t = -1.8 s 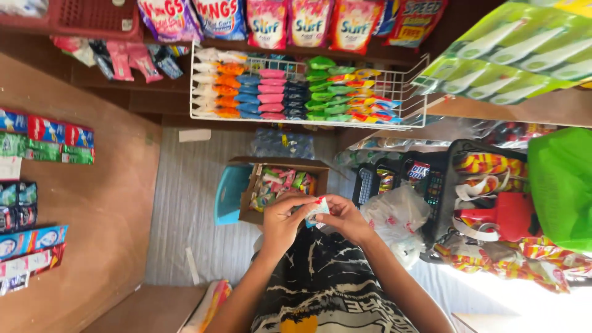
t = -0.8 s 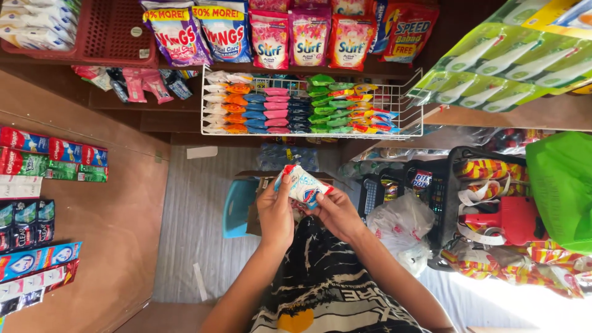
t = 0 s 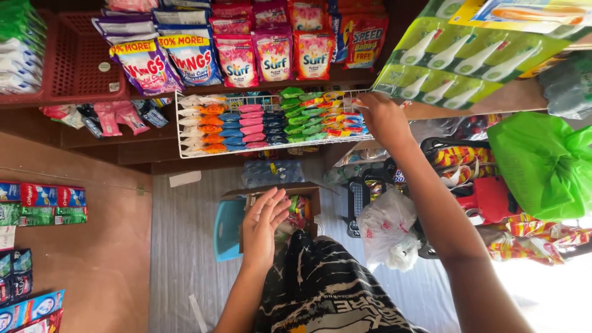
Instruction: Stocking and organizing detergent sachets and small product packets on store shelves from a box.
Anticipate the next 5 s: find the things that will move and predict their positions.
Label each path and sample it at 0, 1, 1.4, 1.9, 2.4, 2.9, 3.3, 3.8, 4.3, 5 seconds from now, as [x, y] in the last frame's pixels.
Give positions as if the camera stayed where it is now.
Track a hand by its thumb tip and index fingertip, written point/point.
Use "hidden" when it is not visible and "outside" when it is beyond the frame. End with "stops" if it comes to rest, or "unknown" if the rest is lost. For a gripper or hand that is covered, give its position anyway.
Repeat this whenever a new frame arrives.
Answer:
left hand: [269, 201]/[276, 190] [259, 210]/[266, 202] [257, 210]/[262, 202] [258, 214]/[263, 205] [243, 217]/[248, 210] [238, 238]/[240, 239] [250, 242]/[231, 231] [250, 242]/[243, 231] [252, 244]/[243, 237] [244, 238]/[234, 236]
right hand: [364, 110]/[360, 96] [355, 112]/[345, 105] [364, 111]/[365, 99] [357, 103]/[359, 101] [356, 110]/[361, 103] [305, 220]/[305, 222] [279, 246]/[278, 246] [262, 230]/[258, 227] [249, 221]/[258, 206] [264, 245]/[263, 235]

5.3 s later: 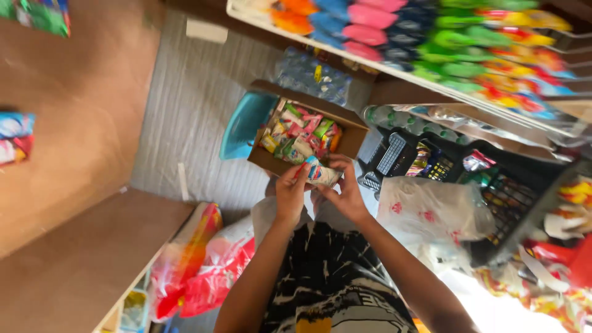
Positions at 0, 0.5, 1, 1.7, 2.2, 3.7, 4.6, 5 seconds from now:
white sachet with red and blue ends: [322, 173] [411, 194] outside [547, 46] [556, 50] hidden hidden hidden
left hand: [306, 168]/[312, 167] [418, 188]/[413, 184] outside [549, 47]/[554, 39] [572, 67]/[568, 47] [269, 173]/[257, 156] [270, 163]/[264, 149] [268, 163]/[263, 148]
right hand: [318, 189]/[330, 169] [415, 215]/[417, 201] [508, 224]/[513, 201] [476, 215]/[470, 196] [475, 211]/[467, 193] [311, 169]/[307, 172] [293, 169]/[287, 157] [293, 164]/[290, 155]

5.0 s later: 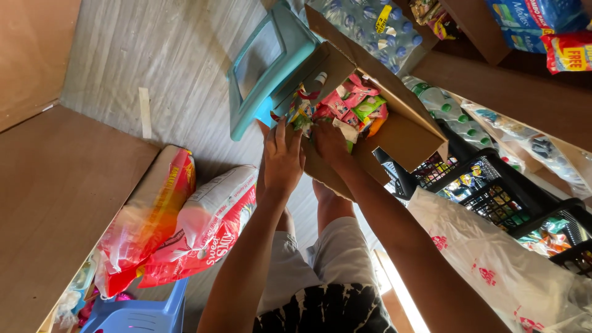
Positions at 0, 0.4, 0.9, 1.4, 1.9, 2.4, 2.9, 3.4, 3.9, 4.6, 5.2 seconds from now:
yellow sachet with red end: hidden hidden [314, 124] [391, 257] outside outside outside hidden outside outside outside
left hand: [302, 150]/[301, 128] [299, 152]/[299, 132] [306, 157]/[303, 136] [379, 230]/[378, 217] outside outside outside outside outside outside outside
right hand: [315, 139]/[314, 126] [289, 123]/[299, 98] [315, 133]/[317, 120] [405, 300]/[413, 304] outside outside outside unknown

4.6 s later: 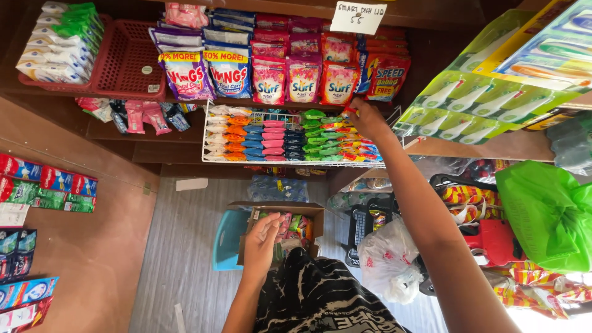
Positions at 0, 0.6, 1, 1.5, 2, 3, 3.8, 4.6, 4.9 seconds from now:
white sachet with red and blue ends: hidden hidden hidden hidden hidden [262, 254] [330, 232] [369, 127] [367, 128]
left hand: [276, 223]/[280, 216] [249, 228]/[256, 243] [249, 251]/[245, 249] [253, 259]/[242, 246] [255, 264]/[245, 250] [260, 257]/[242, 243] [316, 238]/[320, 231] [273, 245]/[275, 237] [273, 247]/[273, 238]
right hand: [349, 113]/[352, 107] [332, 178]/[331, 174] [306, 259]/[302, 255] [290, 266]/[288, 264] [271, 255]/[267, 251] [263, 257]/[263, 249] [336, 235]/[330, 228] [370, 128]/[368, 124] [370, 129]/[368, 122]

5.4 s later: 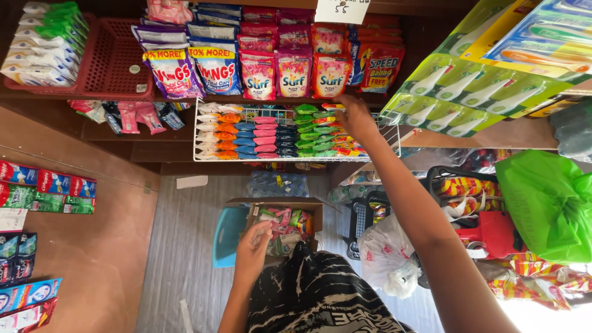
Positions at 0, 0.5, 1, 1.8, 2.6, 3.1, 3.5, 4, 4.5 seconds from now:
light green sachet: hidden hidden hidden hidden hidden [283, 246] [271, 239] [268, 238] [295, 223]
left hand: [269, 231]/[269, 223] [262, 239]/[262, 230] [263, 238]/[262, 229] [253, 238]/[255, 235] [256, 257]/[245, 240] [261, 256]/[248, 247] [259, 253]/[251, 247] [257, 239]/[260, 231] [277, 217]/[282, 207]
right hand: [337, 110]/[336, 95] [341, 102]/[345, 98] [328, 109]/[331, 102] [317, 133]/[316, 125] [285, 252]/[285, 255] [282, 255]/[293, 253] [276, 249]/[277, 244] [281, 258]/[282, 243] [313, 222]/[301, 210]

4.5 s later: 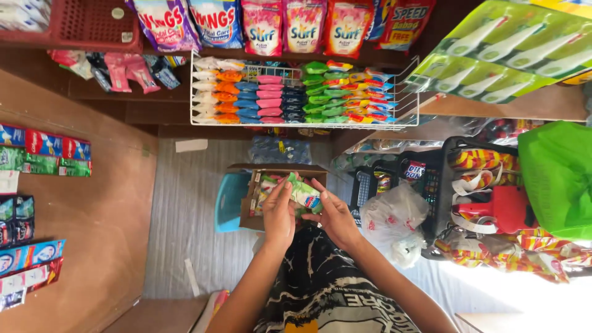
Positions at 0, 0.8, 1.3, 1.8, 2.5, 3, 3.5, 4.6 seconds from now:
yellow sachet with red end: [339, 66] [339, 66] [339, 66] [341, 65] [309, 76] [301, 95] [315, 96] [347, 57]
light green sachet: [304, 193] [317, 177] [365, 157] [376, 157] [338, 61] [318, 70] [318, 71] hidden
left hand: [286, 187]/[292, 177] [294, 174]/[297, 172] [329, 92]/[322, 85] [329, 66]/[334, 64] [291, 76]/[288, 72] [288, 94]/[283, 91] [299, 92]/[296, 87] [339, 51]/[334, 49]
right hand: [324, 193]/[311, 180] [334, 179]/[327, 166] [374, 167]/[372, 155] [382, 167]/[387, 150] [343, 62]/[339, 46] [330, 76]/[328, 61] [334, 70]/[328, 61] [357, 138]/[355, 128]

